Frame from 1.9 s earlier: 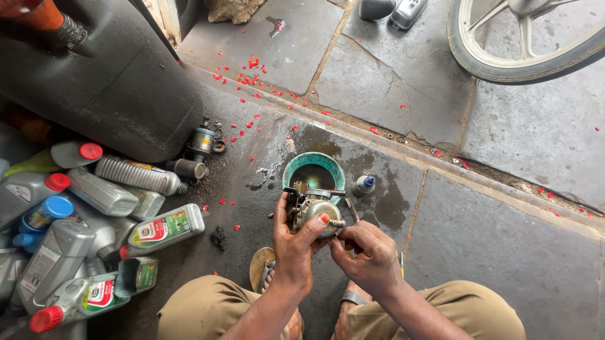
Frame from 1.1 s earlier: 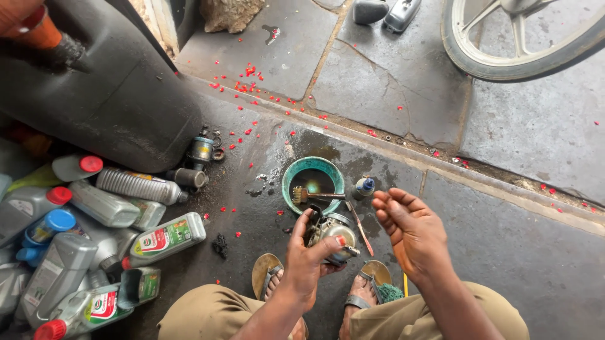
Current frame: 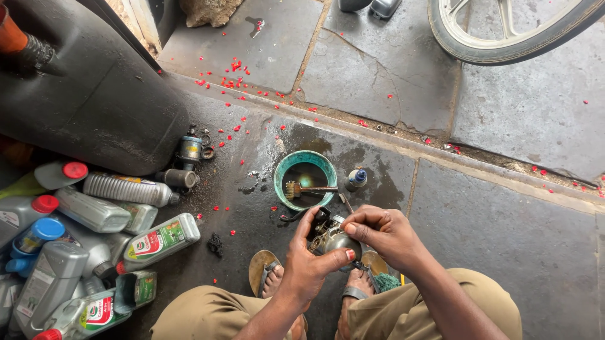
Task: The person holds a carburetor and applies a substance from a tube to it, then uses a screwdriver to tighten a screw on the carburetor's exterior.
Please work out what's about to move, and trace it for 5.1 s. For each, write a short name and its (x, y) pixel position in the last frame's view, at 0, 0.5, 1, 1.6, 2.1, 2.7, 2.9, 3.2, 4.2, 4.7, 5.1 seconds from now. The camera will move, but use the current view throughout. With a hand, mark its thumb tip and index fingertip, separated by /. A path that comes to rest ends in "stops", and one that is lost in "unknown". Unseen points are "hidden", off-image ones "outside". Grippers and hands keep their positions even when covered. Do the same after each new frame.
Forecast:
metal carburetor: (336, 242) (337, 243) (341, 242) (303, 232) (307, 221) (307, 213) (298, 211) (286, 207) (376, 308) (362, 312) (335, 294)
screwdriver with green handle and yellow shaft: (402, 280) (402, 280) (402, 280) (402, 280) (389, 270) (594, 256) (355, 211) (306, 264) (415, 221) (408, 227) (408, 220)
left hand: (348, 253)/(327, 209) (353, 259)/(325, 209) (355, 254)/(334, 210) (301, 230)/(282, 211) (305, 218)/(287, 201) (305, 218)/(290, 185) (288, 220)/(287, 185) (277, 215)/(267, 179) outside/(391, 265) (332, 330)/(376, 256) (304, 299)/(347, 235)
right hand: (349, 228)/(344, 229) (344, 233)/(344, 232) (354, 222)/(354, 216) (435, 268)/(439, 263) (448, 287)/(453, 286) (580, 257)/(584, 241) (360, 235)/(354, 219) (299, 269)/(297, 250) (415, 183)/(426, 165) (394, 188)/(397, 175) (397, 184)/(398, 177)

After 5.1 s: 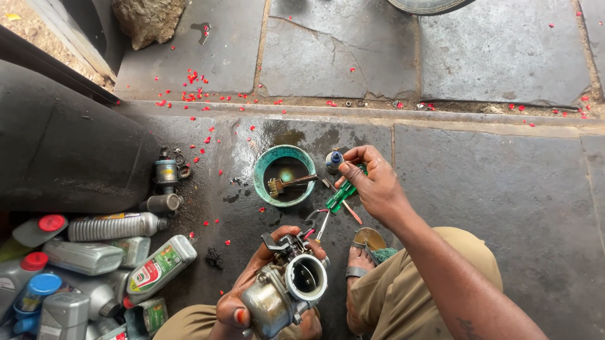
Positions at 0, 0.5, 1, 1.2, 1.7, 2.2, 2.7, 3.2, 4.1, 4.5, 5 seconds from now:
metal carburetor: (283, 291) (265, 284) (250, 276) (256, 279) (255, 268) (259, 271) (267, 276) (265, 275) (262, 218) (272, 218) (276, 220)
screwdriver with green handle and yellow shaft: (334, 204) (329, 203) (326, 203) (325, 210) (315, 215) (316, 217) (315, 216) (314, 218) (385, 156) (331, 190) (332, 189)
left hand: (241, 305)/(295, 229) (227, 298)/(284, 216) (199, 298)/(266, 211) (197, 302)/(274, 217) (203, 285)/(270, 210) (209, 294)/(273, 212) (222, 296)/(281, 216) (220, 296)/(281, 216) (262, 224)/(242, 196) (276, 220)/(260, 192) (292, 226)/(254, 195)
right hand: (342, 166)/(344, 159) (342, 165)/(342, 160) (343, 176)/(342, 161) (343, 183)/(339, 166) (325, 197)/(322, 177) (317, 200)/(321, 189) (320, 195)/(318, 184) (320, 199)/(320, 188) (404, 148)/(461, 117) (360, 183)/(431, 162) (360, 189)/(415, 163)

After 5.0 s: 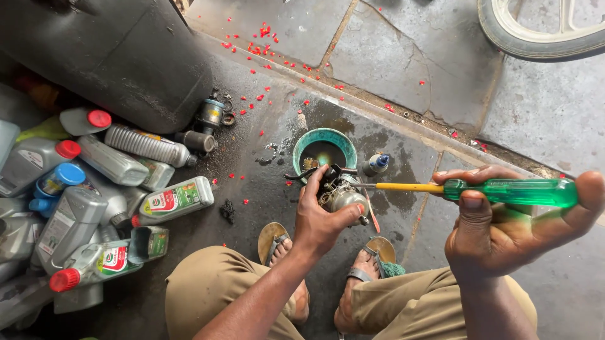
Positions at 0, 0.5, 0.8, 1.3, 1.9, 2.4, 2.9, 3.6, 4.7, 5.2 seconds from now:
screwdriver with green handle and yellow shaft: (454, 189) (446, 191) (444, 193) (448, 183) (448, 181) (421, 192) (423, 197) (433, 195) (423, 201) (419, 194)
left hand: (359, 209)/(323, 165) (356, 208)/(323, 165) (356, 207)/(322, 166) (355, 205)/(322, 166) (354, 206)/(321, 167) (350, 201)/(313, 166) (349, 200)/(314, 166) (354, 205)/(318, 168) (351, 205)/(316, 168) (342, 199)/(313, 167)
right hand: (470, 198)/(571, 193) (461, 200)/(559, 193) (459, 202)/(557, 196) (468, 192)/(561, 180) (468, 184)/(557, 173) (461, 215)/(501, 191) (444, 214)/(502, 175) (464, 217)/(508, 178) (431, 209)/(491, 187) (432, 210)/(482, 186)

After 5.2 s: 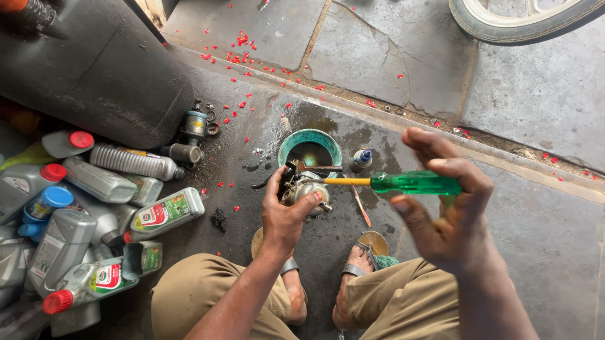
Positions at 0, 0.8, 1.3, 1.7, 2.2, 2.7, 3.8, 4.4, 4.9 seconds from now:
screwdriver with green handle and yellow shaft: (379, 182) (388, 188) (444, 169) (405, 190) (392, 191) (404, 190) (387, 200) (389, 198) (383, 198)
right hand: (394, 196)/(434, 169) (396, 205)/(442, 181) (454, 170)/(555, 148) (412, 195)/(499, 171) (397, 197)/(471, 173) (415, 196)/(486, 175) (411, 200)/(454, 149) (409, 197)/(453, 150) (407, 199)/(445, 146)

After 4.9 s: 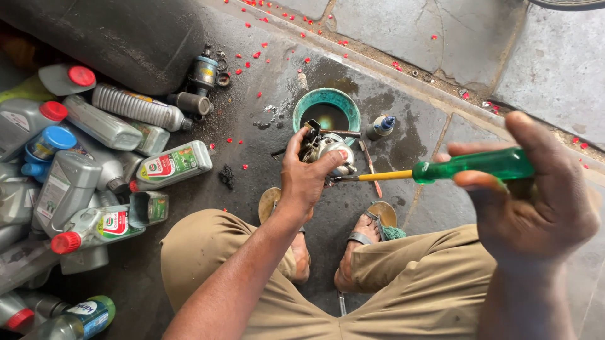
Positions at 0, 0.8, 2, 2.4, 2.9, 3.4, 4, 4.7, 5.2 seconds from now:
metal carburetor: (328, 155) (326, 155) (326, 155) (326, 156) (326, 152) (348, 162) (357, 171) (363, 171) (366, 158)
screwdriver with green handle and yellow shaft: (423, 173) (422, 169) (420, 168) (421, 169) (428, 169) (412, 128) (372, 140) (381, 141) (380, 121)
left hand: (342, 155)/(309, 128) (341, 155)/(309, 126) (341, 156)/(309, 127) (342, 156)/(308, 127) (338, 152)/(306, 125) (361, 191)/(333, 108) (362, 199)/(380, 143) (372, 203)/(371, 129) (323, 146)/(340, 137)
right hand: (455, 176)/(515, 116) (454, 176)/(510, 127) (442, 168)/(481, 122) (444, 163)/(484, 119) (459, 153)/(470, 144) (390, 138)/(395, 133) (360, 170)/(360, 148) (364, 158)/(362, 146) (406, 145)/(375, 148)

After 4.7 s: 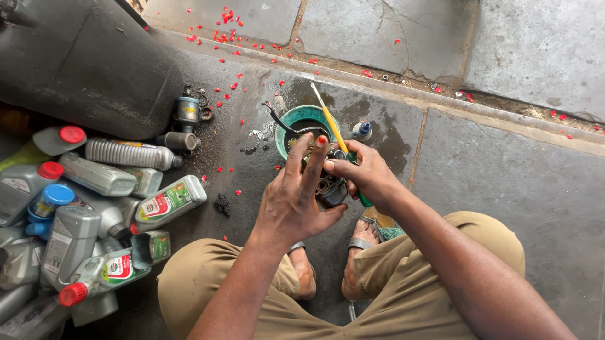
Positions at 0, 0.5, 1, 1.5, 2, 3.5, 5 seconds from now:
metal carburetor: (328, 178) (332, 165) (318, 184) (327, 178) (334, 179) (245, 154) (268, 167)
screwdriver with green handle and yellow shaft: (343, 147) (340, 129) (325, 142) (326, 136) (309, 148) (315, 261) (321, 264)
left hand: (343, 207)/(320, 138) (284, 160)/(307, 149) (279, 162)/(322, 152) (282, 161)/(323, 169) (301, 174)/(311, 165) (208, 142)/(246, 129) (243, 155)/(266, 138)
right hand: (328, 165)/(329, 154) (366, 147)/(340, 154) (349, 167)/(323, 160) (344, 151)/(326, 159) (344, 160)/(321, 170) (325, 282)/(326, 259) (330, 277)/(320, 265)

